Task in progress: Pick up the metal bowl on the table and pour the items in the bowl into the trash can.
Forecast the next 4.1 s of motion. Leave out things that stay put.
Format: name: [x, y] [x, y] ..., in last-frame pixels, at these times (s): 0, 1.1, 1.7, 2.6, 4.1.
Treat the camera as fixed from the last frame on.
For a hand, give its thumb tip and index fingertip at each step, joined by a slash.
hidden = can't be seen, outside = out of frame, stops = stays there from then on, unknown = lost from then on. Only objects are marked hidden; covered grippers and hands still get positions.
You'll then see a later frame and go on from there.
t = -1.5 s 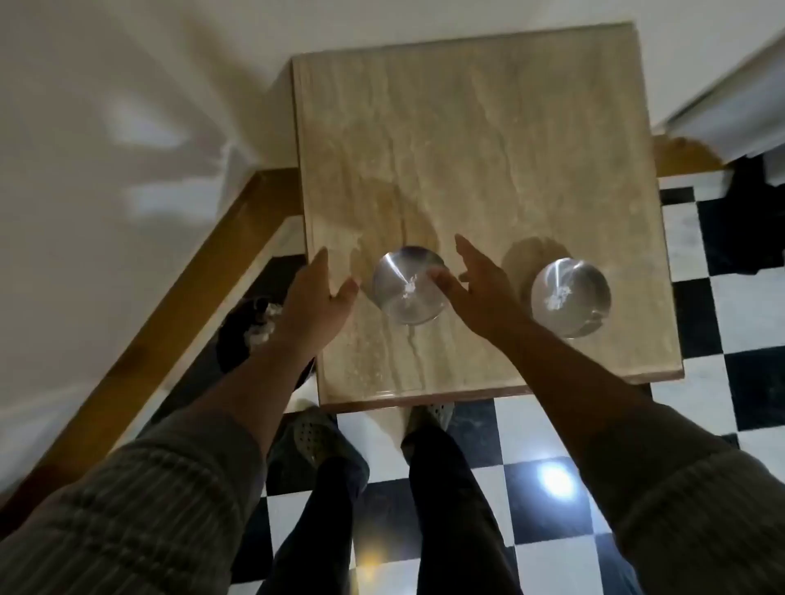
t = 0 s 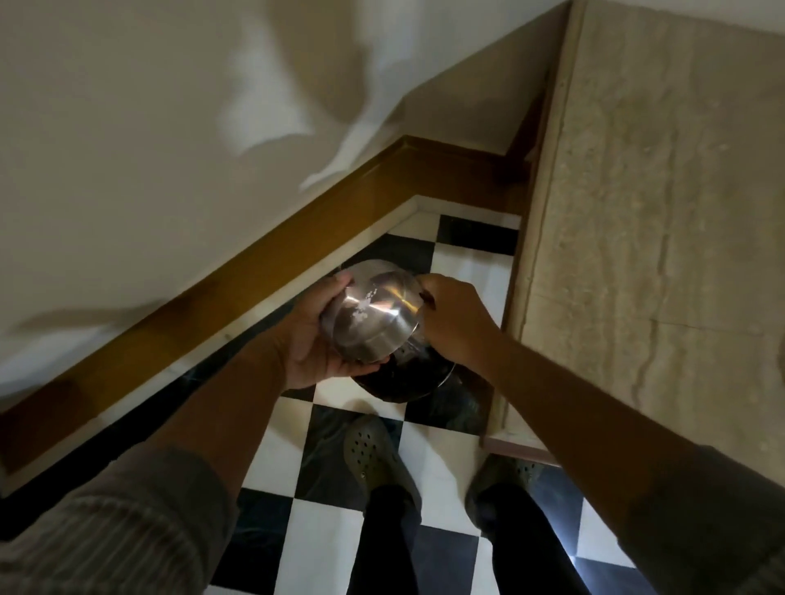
round metal bowl: [373, 310] [413, 306] [411, 330] [412, 327] [413, 315]
left hand: [359, 281]/[385, 299] [415, 353]/[396, 260] [421, 377]/[394, 280] [429, 367]/[396, 279] [427, 351]/[390, 278]
right hand: [417, 300]/[408, 290] [435, 416]/[419, 311] [421, 439]/[408, 324] [411, 423]/[408, 313] [406, 414]/[411, 301]

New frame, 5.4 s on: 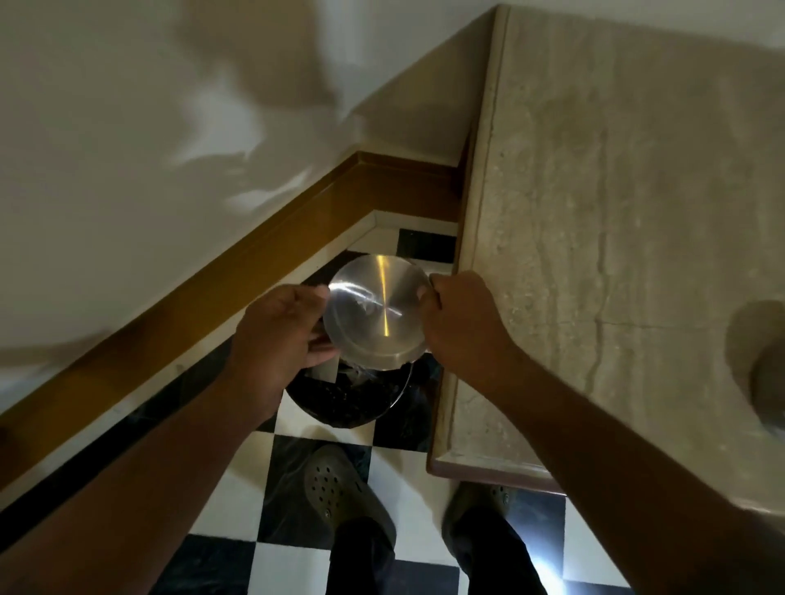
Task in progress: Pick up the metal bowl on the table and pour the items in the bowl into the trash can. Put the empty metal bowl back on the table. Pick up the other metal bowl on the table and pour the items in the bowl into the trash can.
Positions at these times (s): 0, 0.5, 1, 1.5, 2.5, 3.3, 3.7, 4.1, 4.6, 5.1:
round metal bowl: [378, 312] [590, 333] [601, 339] [611, 336] stops
round metal bowl: [774, 386] [774, 386] [774, 386] [774, 386] [754, 381] [359, 348] [318, 355] [344, 333] [351, 347] [343, 334]
left hand: [321, 293]/[334, 296] [523, 314]/[538, 305] [553, 329]/[564, 322] [750, 399]/[748, 423] outside [269, 332]/[279, 346] [256, 346]/[265, 361] [293, 305]/[321, 337] [361, 363]/[348, 334] [349, 389]/[307, 292]
right hand: [425, 284]/[423, 304] [649, 329]/[625, 345] [645, 338]/[632, 336] [746, 429]/[775, 458] outside [408, 352]/[406, 347] [346, 341]/[346, 338] [368, 317]/[365, 314] [369, 343]/[358, 307] [378, 369]/[352, 319]

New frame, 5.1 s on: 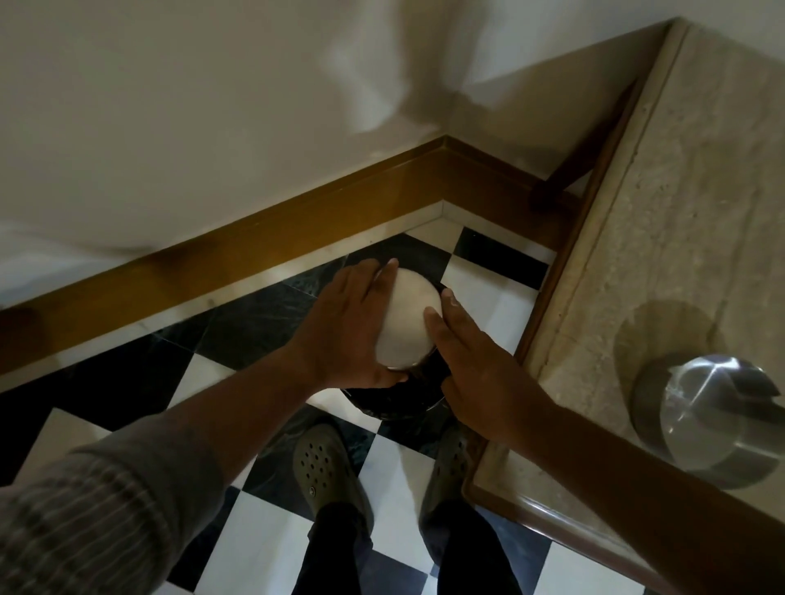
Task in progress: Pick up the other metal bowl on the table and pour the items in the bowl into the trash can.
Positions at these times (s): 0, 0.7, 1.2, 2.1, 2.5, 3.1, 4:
round metal bowl: [402, 319] [419, 336] [414, 329] [414, 336] [405, 334] [409, 337] [414, 342]
left hand: [405, 382]/[386, 267] [415, 392]/[405, 290] [414, 384]/[396, 283] [411, 392]/[392, 297] [408, 389]/[385, 299] [410, 393]/[389, 294] [425, 401]/[398, 293]
right hand: [441, 371]/[429, 310] [410, 453]/[413, 327] [401, 444]/[420, 321] [402, 458]/[412, 327] [387, 456]/[407, 316] [391, 463]/[415, 327] [438, 401]/[427, 325]

